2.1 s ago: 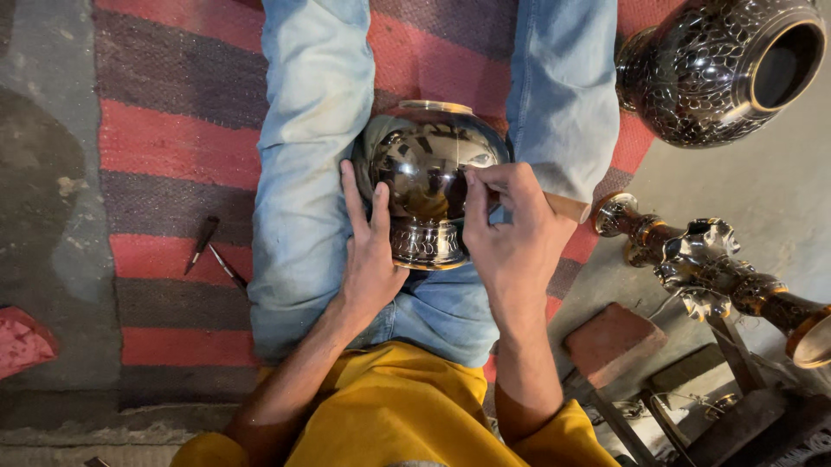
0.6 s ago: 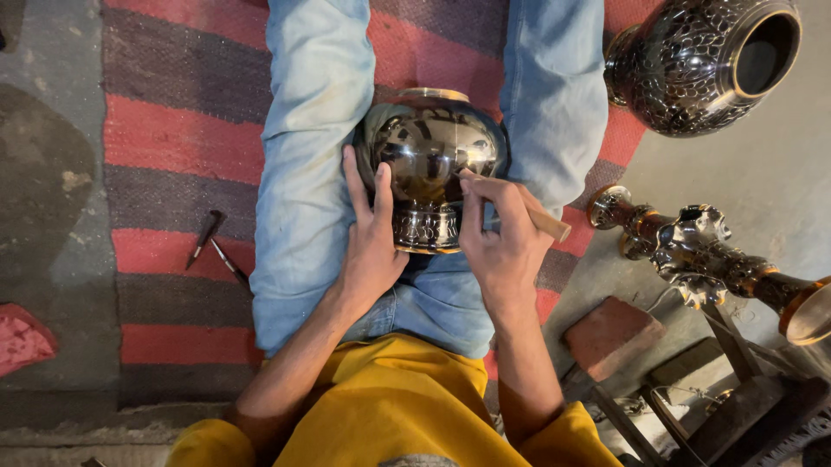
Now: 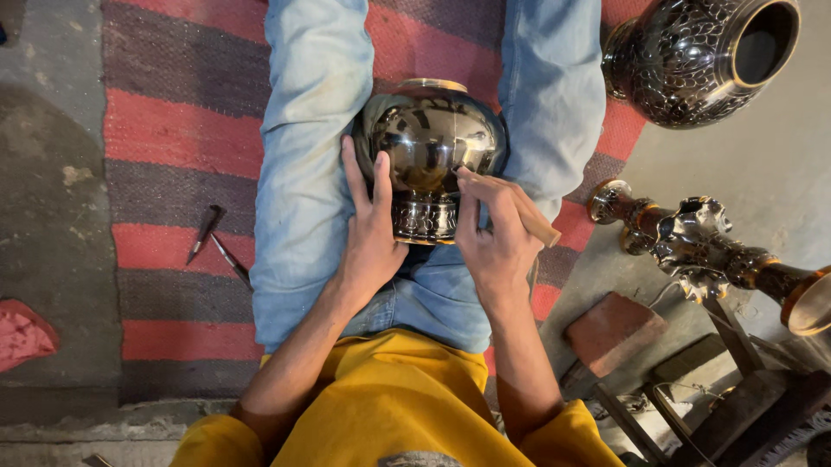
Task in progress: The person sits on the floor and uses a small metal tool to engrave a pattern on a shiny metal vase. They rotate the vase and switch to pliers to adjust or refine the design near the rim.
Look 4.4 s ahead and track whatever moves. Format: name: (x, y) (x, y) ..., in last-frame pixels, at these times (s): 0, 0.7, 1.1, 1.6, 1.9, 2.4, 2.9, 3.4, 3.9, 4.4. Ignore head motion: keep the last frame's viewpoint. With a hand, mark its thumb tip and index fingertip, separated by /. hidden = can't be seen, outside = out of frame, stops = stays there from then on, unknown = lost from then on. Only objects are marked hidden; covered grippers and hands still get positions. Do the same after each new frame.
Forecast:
small shiny black metal vase: (430, 153) (429, 155) (430, 158) (431, 160) (431, 162) (431, 168) (439, 172) (447, 165) stops
wooden-handled engraving tool: (515, 210) (503, 235) (497, 244) (492, 254) (489, 256) (507, 247) (510, 86) (487, 123) (572, 83) (510, 168)
left hand: (404, 230)/(376, 149) (407, 231)/(374, 152) (406, 233)/(375, 156) (404, 232)/(375, 157) (404, 235)/(377, 159) (431, 247)/(368, 159) (442, 237)/(367, 159) (442, 245)/(430, 106) (415, 234)/(427, 121) (419, 240)/(426, 126)
right hand: (467, 181)/(470, 181) (462, 203)/(463, 207) (461, 205)/(464, 216) (457, 210)/(464, 222) (454, 215)/(460, 225) (461, 219)/(468, 220) (459, 77)/(498, 82) (438, 122)/(488, 137) (512, 107)/(555, 76) (468, 170)/(476, 163)

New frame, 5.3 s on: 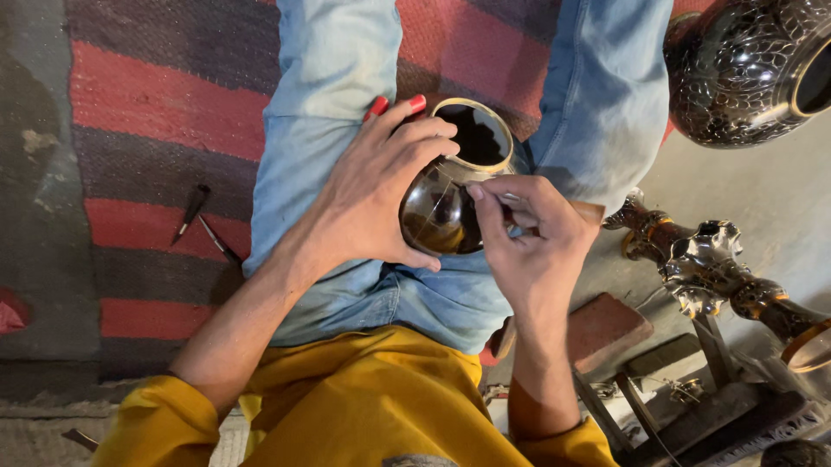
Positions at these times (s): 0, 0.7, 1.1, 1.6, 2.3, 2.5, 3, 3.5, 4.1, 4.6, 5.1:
small shiny black metal vase: (457, 188) (461, 192) (465, 196) (467, 200) (467, 202) (466, 202) (467, 203) (471, 200) stops
wooden-handled engraving tool: (539, 202) (540, 206) (541, 215) (543, 226) (543, 238) (543, 244) (585, 235) (574, 220) (581, 211) (582, 227) (579, 244)
left hand: (431, 266)/(453, 150) (433, 265)/(456, 153) (436, 265)/(458, 154) (439, 264)/(459, 157) (438, 265)/(459, 162) (436, 265)/(458, 163) (443, 265)/(456, 167) (450, 267)/(458, 170) (450, 265)/(457, 164) stops
right hand: (480, 188)/(491, 187) (479, 216)/(483, 207) (484, 227)/(486, 218) (487, 241)/(490, 236) (491, 251)/(493, 248) (491, 258)/(494, 255) (531, 231)/(534, 229) (524, 207)/(537, 207) (526, 196)/(536, 199) (528, 211)/(540, 215) (525, 224)/(538, 227)

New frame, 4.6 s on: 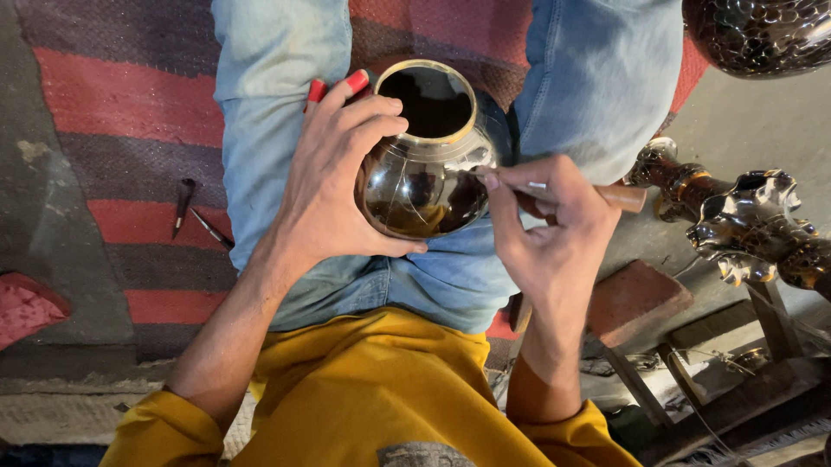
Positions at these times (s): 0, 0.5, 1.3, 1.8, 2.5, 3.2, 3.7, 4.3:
small shiny black metal vase: (428, 160) (430, 160) (428, 166) (428, 169) (427, 171) (421, 176) (422, 181) (423, 190)
wooden-handled engraving tool: (561, 189) (557, 214) (540, 252) (522, 280) (494, 304) (500, 275) (486, 297) (596, 198)
left hand: (417, 242)/(402, 123) (417, 244)/(403, 125) (416, 246)/(403, 129) (416, 247)/(402, 131) (416, 248)/(401, 132) (405, 244)/(395, 132) (406, 246)/(394, 138) (404, 252)/(406, 140)
right hand: (495, 175)/(508, 179) (492, 192)/(507, 194) (484, 208)/(494, 220) (473, 230)/(484, 237) (449, 251)/(457, 262) (451, 242)/(447, 247) (448, 256)/(435, 254) (549, 164)/(588, 156)

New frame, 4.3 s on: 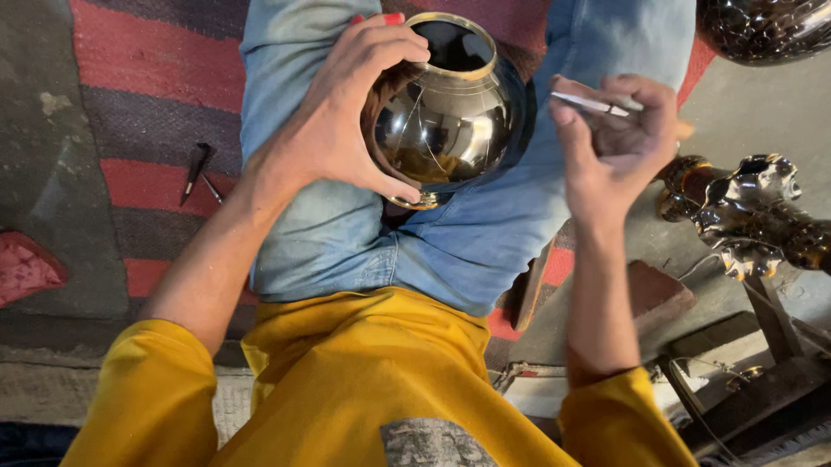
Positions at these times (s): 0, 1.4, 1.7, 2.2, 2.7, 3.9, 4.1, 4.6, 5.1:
small shiny black metal vase: (444, 114) (438, 103) (441, 102) (432, 105) (439, 95) (424, 89) stops
wooden-handled engraving tool: (621, 113) hidden hidden (586, 169) stops
black metal divider calipers: hidden hidden hidden (654, 138) (664, 138) (544, 97) (514, 184) (425, 401) (393, 421)
left hand: (419, 190)/(433, 50) (385, 163)/(432, 34) (387, 161)/(439, 38) (448, 190)/(450, 84) (394, 189)/(397, 26) (386, 187)/(382, 25) (430, 241)/(421, 111) (386, 431)/(370, 389) (376, 443)/(373, 420)
right hand: (568, 102)/(609, 90) (587, 178)/(597, 156) (659, 8)/outside (655, 119)/(674, 118) (705, 100)/(714, 82) (548, 50)/(504, 68) (468, 167)/(448, 153) (410, 418)/(384, 386) (454, 438)/(419, 414)

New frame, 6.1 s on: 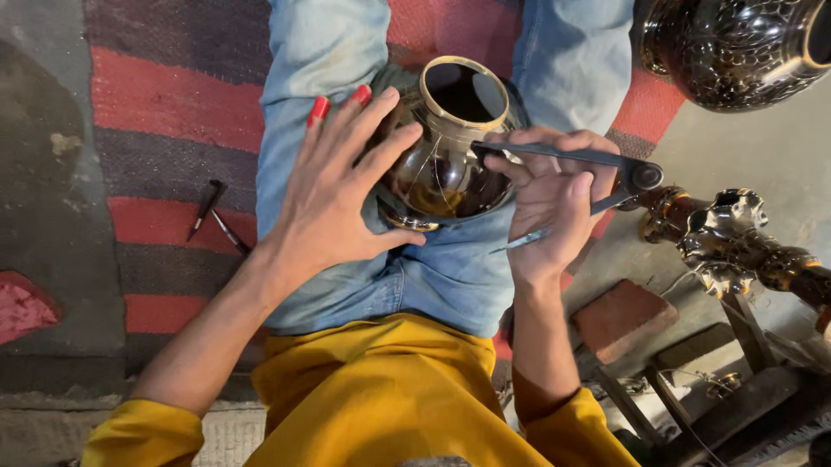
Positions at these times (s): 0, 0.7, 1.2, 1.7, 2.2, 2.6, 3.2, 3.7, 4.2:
black metal divider calipers: (582, 182) (572, 173) (568, 175) (569, 175) (551, 199) (543, 207) (530, 210) (525, 214) (518, 214)
right hand: (583, 174)/(563, 148) (565, 165)/(554, 140) (553, 166)/(549, 142) (552, 164)/(550, 139) (509, 189)/(526, 158) (502, 188)/(519, 161) (501, 182)/(513, 166) stops

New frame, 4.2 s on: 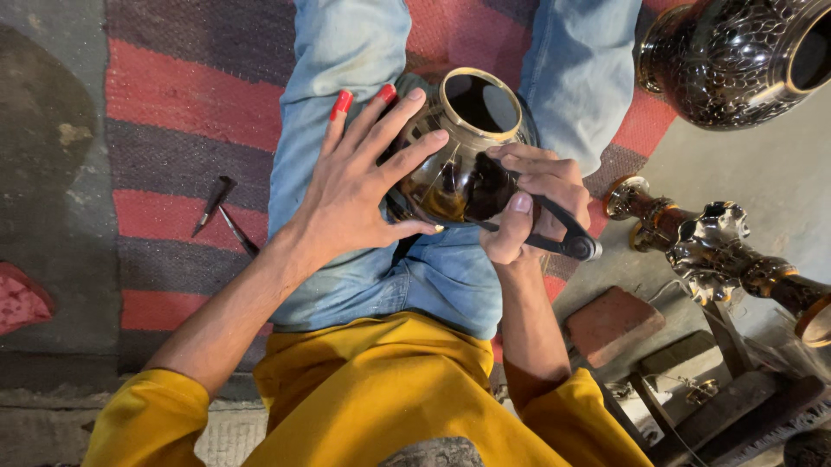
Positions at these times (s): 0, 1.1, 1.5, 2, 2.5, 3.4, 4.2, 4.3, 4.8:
small shiny black metal vase: (462, 152) (462, 150) (465, 156) (472, 158) (496, 159) (473, 148) (472, 152) (472, 152) (481, 155)
black metal divider calipers: (540, 221) (532, 222) (535, 223) (577, 228) (666, 197) (588, 189) (540, 230) (543, 231) (647, 203)
left hand: (433, 236)/(447, 134) (429, 233)/(444, 141) (429, 243)/(445, 150) (482, 253)/(494, 134) (455, 225)/(497, 137) (423, 224)/(474, 120) (421, 225)/(474, 124) (421, 227)/(475, 123) (454, 233)/(482, 130)
right hand: (522, 192)/(532, 180) (511, 189)/(527, 177) (512, 194)/(525, 181) (566, 202)/(577, 184) (696, 193)/(660, 169) (586, 173)/(572, 155) (531, 202)/(544, 193) (529, 199)/(542, 191) (664, 187)/(647, 164)

